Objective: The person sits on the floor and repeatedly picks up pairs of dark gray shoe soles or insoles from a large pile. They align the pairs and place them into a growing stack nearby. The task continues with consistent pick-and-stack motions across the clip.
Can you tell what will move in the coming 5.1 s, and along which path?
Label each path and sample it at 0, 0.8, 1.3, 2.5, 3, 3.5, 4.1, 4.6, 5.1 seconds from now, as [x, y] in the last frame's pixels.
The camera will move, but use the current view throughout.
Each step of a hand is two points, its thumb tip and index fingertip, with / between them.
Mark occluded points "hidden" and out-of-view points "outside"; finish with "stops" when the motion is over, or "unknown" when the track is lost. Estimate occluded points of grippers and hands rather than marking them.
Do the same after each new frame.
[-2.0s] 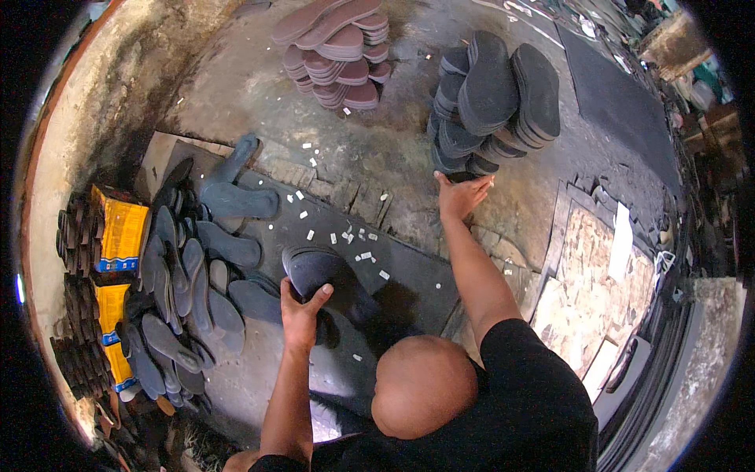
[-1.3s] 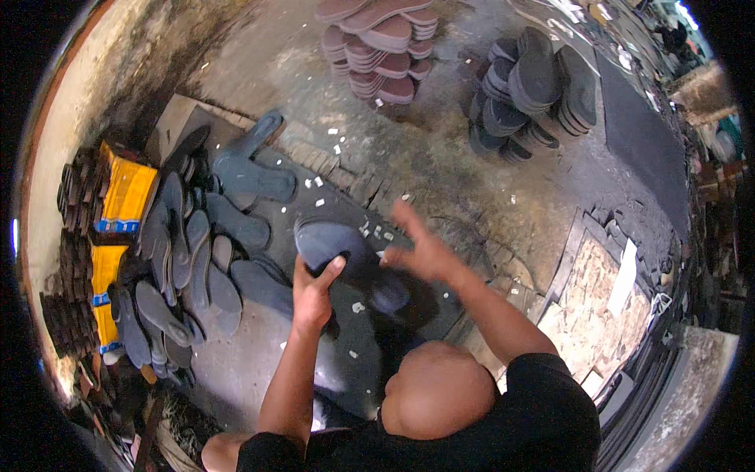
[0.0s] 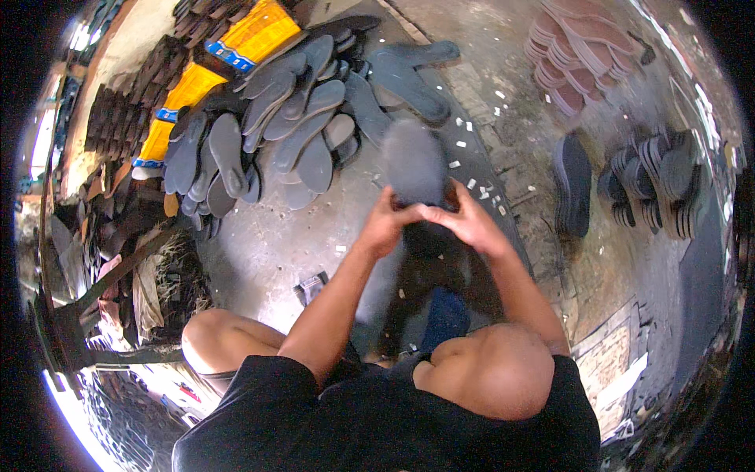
stack of dark gray soles: [571, 185] [571, 185] [571, 185] [571, 185] [572, 181] [559, 188] [575, 178] [560, 148] [560, 148]
stack of dark gray soles: [414, 165] [466, 203] [454, 191] [437, 228] [527, 169] [537, 176] [547, 154] stops
bunch of dark gray soles: hidden hidden hidden hidden hidden hidden hidden [278, 50] [299, 48]
left hand: [425, 207]/[410, 180] [417, 100]/[394, 104] [426, 192]/[417, 149] [415, 220]/[420, 189] [526, 174]/[516, 174] [534, 179]/[519, 178] [471, 121]/[467, 95] [284, 75]/[273, 72] [302, 64]/[287, 52]
right hand: [442, 206]/[452, 186] [463, 232]/[487, 213] [465, 231]/[493, 197] [456, 253]/[473, 223] [578, 183]/[605, 172] [573, 193]/[569, 200] [595, 180]/[599, 182] [526, 140]/[535, 116] [421, 122]/[436, 96]

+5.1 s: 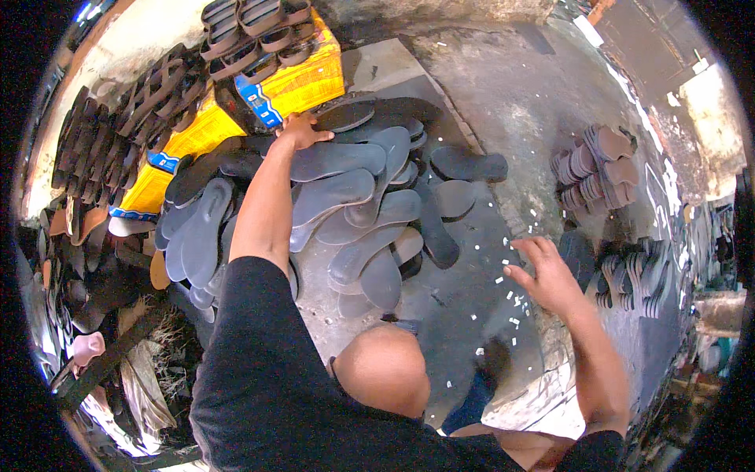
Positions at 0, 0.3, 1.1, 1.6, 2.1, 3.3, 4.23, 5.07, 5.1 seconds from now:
bunch of dark gray soles: [334, 118] [344, 107] [486, 281] [474, 275] [413, 268] [500, 274] [512, 289] [486, 274] [480, 276]
dark gray sole: [434, 227] [434, 227] [434, 227] [434, 227] hidden [428, 182] [466, 255] [434, 219] [434, 220]
blue-gray sole: hidden [348, 164] [348, 164] [342, 166] [388, 224] stops
left hand: [335, 139]/[312, 115] [357, 130]/[322, 105] [300, 141]/[265, 143] [362, 198]/[342, 166] [382, 289]/[371, 263] [432, 220]/[440, 182] [448, 244]/[442, 229] [406, 221]/[423, 210] [406, 221]/[423, 210]
right hand: [512, 273]/[520, 246] [473, 269]/[482, 246] [482, 284]/[486, 285] [464, 283]/[467, 280] [409, 274]/[417, 264] [492, 285]/[509, 275] [506, 302]/[504, 281] [477, 282]/[499, 274] [471, 284]/[496, 275]

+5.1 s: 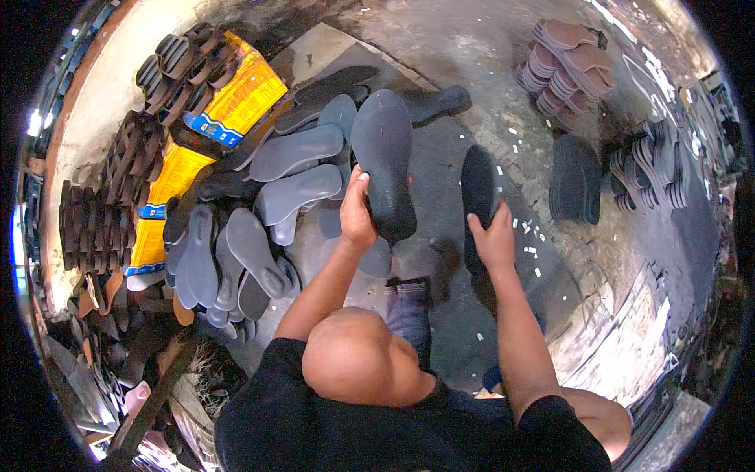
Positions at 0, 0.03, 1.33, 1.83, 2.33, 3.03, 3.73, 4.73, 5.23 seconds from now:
bunch of dark gray soles: [478, 203] [473, 207] [462, 218] [481, 233] [481, 185] [585, 153] [591, 160] [584, 151] [584, 151]
bunch of dark gray soles: [434, 104] [434, 104] [434, 104] [434, 104] [434, 104] [434, 104] [434, 104] [430, 101] [480, 187]
left hand: [363, 173]/[379, 157] [363, 173]/[380, 157] [434, 232]/[449, 197] [472, 257]/[491, 214] [474, 217]/[470, 163] [549, 110]/[543, 114] [555, 130]/[549, 141] [418, 129]/[411, 99] [359, 212]/[306, 224]
right hand: [472, 214]/[496, 200] [468, 218]/[493, 202] [458, 239]/[475, 211] [451, 243]/[464, 214] [466, 234]/[485, 162] [606, 188]/[592, 181] [585, 188]/[585, 199] [582, 194]/[583, 188] [484, 213]/[492, 200]

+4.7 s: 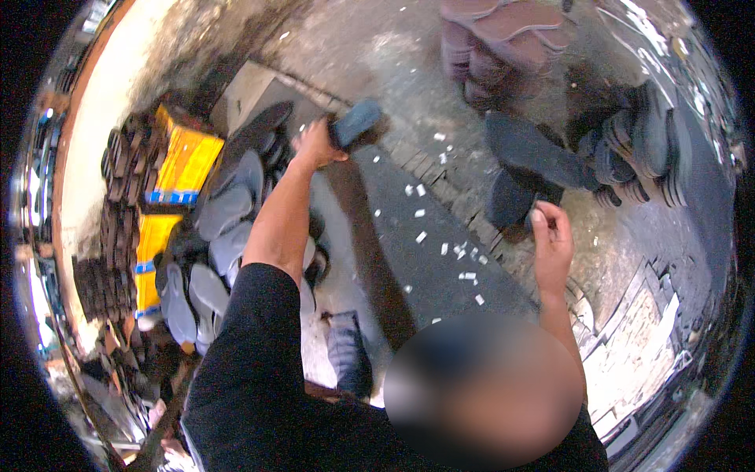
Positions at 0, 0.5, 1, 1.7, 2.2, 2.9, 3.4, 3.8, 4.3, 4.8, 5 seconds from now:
bunch of dark gray soles: [349, 126] [406, 216] [369, 227] [380, 194] [374, 218] [438, 230] [451, 222] [411, 232] [451, 268] [441, 270] [413, 264]
left hand: [347, 157]/[336, 126] [294, 252]/[252, 268] [362, 283]/[334, 254] [347, 251]/[307, 275] [340, 270]/[306, 254] [426, 284]/[432, 276] [416, 256]/[398, 227] [403, 253]/[372, 225] [429, 284]/[430, 254] [417, 286]/[426, 258] [390, 280]/[388, 240]
right hand: [532, 214]/[538, 204] [415, 243]/[432, 223] [395, 243]/[391, 201] [393, 218]/[401, 192] [392, 252]/[400, 215] [460, 251]/[448, 226] [465, 250]/[467, 215] [430, 275]/[447, 233] [428, 281]/[434, 244] [434, 286]/[447, 251] [434, 282]/[447, 250]

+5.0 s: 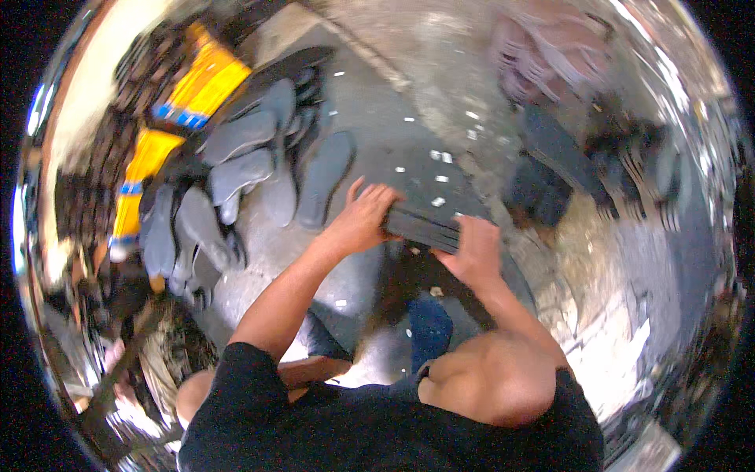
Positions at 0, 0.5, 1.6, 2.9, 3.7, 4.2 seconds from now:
bunch of dark gray soles: [421, 228] [492, 224] [547, 181] stops
bunch of dark gray soles: [326, 178] [326, 178] [326, 178] [451, 190] [446, 170] [370, 176]
left hand: [394, 241]/[401, 199] [500, 233]/[488, 194] [423, 150]/[392, 126] [300, 168]/[293, 130] [376, 242]/[355, 207] [375, 257]/[348, 219]
right hand: [437, 251]/[456, 220] [509, 229]/[512, 192] [599, 216]/[594, 213] [447, 204]/[448, 193] [446, 178]/[449, 172] [371, 187]/[393, 168]

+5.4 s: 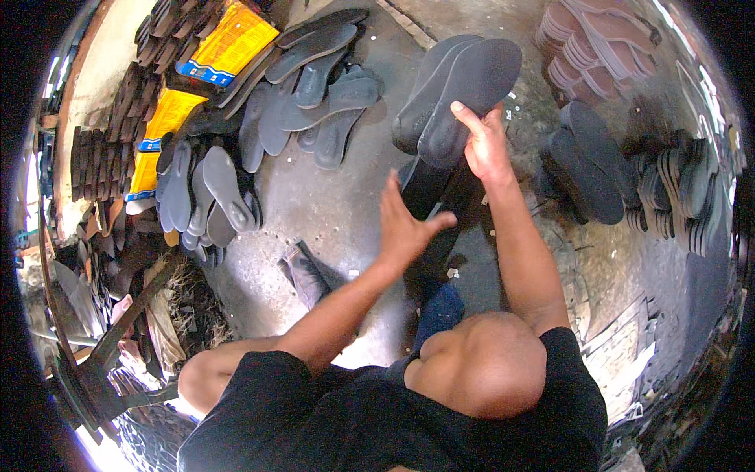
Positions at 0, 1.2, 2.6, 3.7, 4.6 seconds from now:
bunch of dark gray soles: [460, 100] [444, 157] [466, 209] [620, 180] [612, 185]
bunch of dark gray soles: [425, 195] [425, 195] [425, 195] [382, 155] [423, 193]
left hand: [434, 198]/[389, 167] [306, 69]/[279, 56] [444, 221]/[459, 178] [386, 180]/[345, 158] [327, 110]/[291, 99]
right hand: [454, 104]/[470, 82] [456, 199]/[475, 170] [473, 239]/[502, 211] [635, 172]/[618, 180] [446, 218]/[456, 191]

